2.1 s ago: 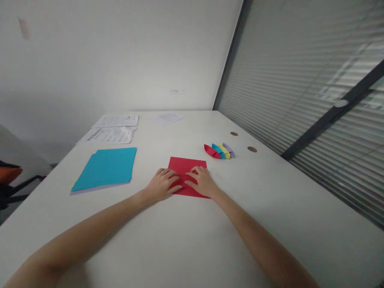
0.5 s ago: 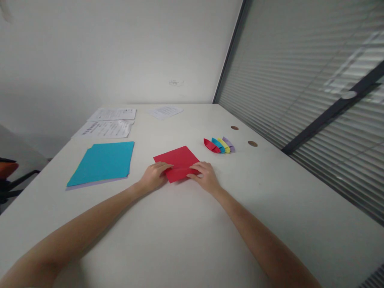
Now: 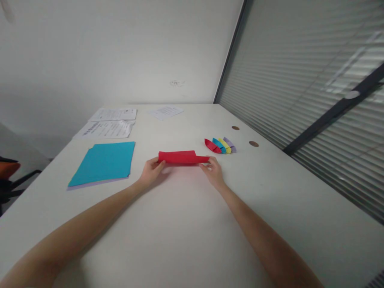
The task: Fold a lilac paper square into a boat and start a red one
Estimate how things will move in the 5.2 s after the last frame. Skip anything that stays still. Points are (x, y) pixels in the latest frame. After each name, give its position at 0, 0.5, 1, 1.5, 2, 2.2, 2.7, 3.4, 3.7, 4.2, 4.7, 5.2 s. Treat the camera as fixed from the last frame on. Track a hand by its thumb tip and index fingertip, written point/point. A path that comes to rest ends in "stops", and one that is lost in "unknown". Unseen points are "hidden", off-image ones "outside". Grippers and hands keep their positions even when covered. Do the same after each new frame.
red paper square: (182, 158) (183, 163) (178, 159) (176, 162) (174, 167) (176, 165) (181, 160) (182, 162) (182, 163) (182, 163) (192, 156) (194, 156)
left hand: (167, 162)/(168, 160) (167, 166)/(170, 164) (163, 164)/(165, 161) (158, 156)/(156, 148) (160, 158)/(160, 150) (161, 157)/(161, 150) (161, 160)/(167, 150) (170, 163)/(169, 159) (169, 164)/(169, 160) (170, 164)/(169, 160) (178, 149)/(178, 145) (174, 149)/(174, 148)
right hand: (201, 164)/(200, 160) (204, 164)/(201, 159) (194, 173)/(189, 160) (194, 175)/(184, 171) (187, 182)/(181, 178) (187, 180)/(183, 178) (197, 165)/(197, 170) (196, 166)/(195, 167) (196, 167)/(195, 168) (195, 168)/(195, 165) (197, 146)/(199, 148) (203, 145)/(209, 134)

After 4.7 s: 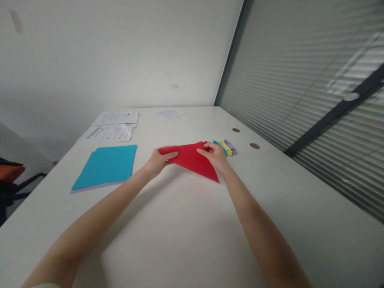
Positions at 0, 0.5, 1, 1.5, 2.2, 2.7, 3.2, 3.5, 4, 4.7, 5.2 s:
red paper square: (193, 158) (195, 158) (191, 158) (193, 156) (198, 156) (199, 155) (199, 155) (199, 155) (199, 155) (201, 155) (201, 152)
left hand: (179, 152)/(178, 148) (175, 152)/(175, 151) (174, 151)/(171, 152) (170, 149)/(171, 144) (169, 148)/(169, 149) (168, 146)/(170, 151) (167, 146)/(169, 151) (167, 146)/(168, 151) (167, 146)/(168, 151) (167, 147)/(169, 151) (166, 146)/(167, 147)
right hand: (197, 149)/(200, 151) (203, 148)/(208, 137) (203, 148)/(205, 144) (206, 146)/(207, 144) (211, 141)/(211, 142) (214, 140)/(214, 141) (214, 140)/(215, 141) (215, 140)/(215, 141) (215, 140)/(215, 141) (216, 139)/(217, 140) (218, 139)/(219, 139)

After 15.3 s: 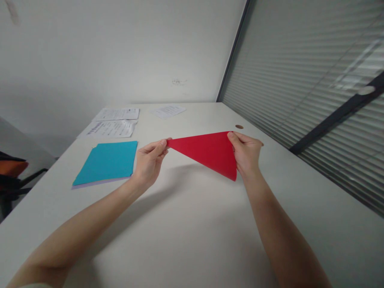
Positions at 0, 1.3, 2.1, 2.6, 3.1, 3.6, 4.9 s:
left hand: (167, 142)/(166, 143) (167, 141)/(166, 143) (166, 140)/(165, 141) (167, 141)/(166, 144) (168, 143)/(167, 145) (168, 142)/(167, 146) (174, 148)/(170, 150)

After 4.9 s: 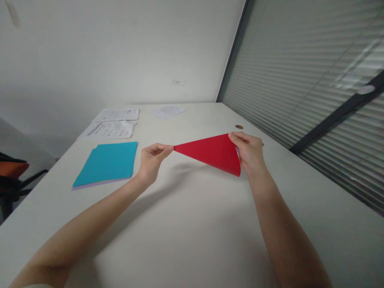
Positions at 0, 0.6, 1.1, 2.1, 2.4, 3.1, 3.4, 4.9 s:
red paper square: (213, 151) (211, 169) (207, 174) stops
left hand: (175, 148)/(171, 150) (179, 165)/(175, 164) (172, 170)/(180, 168) (172, 172)/(180, 173) (171, 172)/(180, 174) (174, 175)/(183, 176) (181, 173)/(188, 176) (198, 165)/(203, 171)
right hand: (227, 135)/(227, 135) (213, 154)/(213, 156) (209, 160)/(208, 161) (207, 163)/(210, 162) stops

